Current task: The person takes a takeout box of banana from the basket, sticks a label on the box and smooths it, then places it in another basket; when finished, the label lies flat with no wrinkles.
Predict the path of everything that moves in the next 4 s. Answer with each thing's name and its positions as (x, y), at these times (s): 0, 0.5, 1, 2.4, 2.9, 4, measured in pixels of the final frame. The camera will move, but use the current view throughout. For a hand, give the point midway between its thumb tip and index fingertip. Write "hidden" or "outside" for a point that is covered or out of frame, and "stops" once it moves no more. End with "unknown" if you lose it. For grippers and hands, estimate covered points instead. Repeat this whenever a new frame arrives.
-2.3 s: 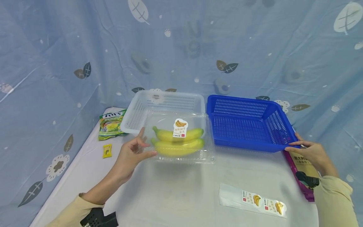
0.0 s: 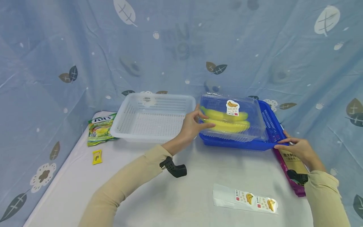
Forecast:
left hand: (213, 123) (220, 123) (224, 124) (225, 128) (222, 126) (221, 122)

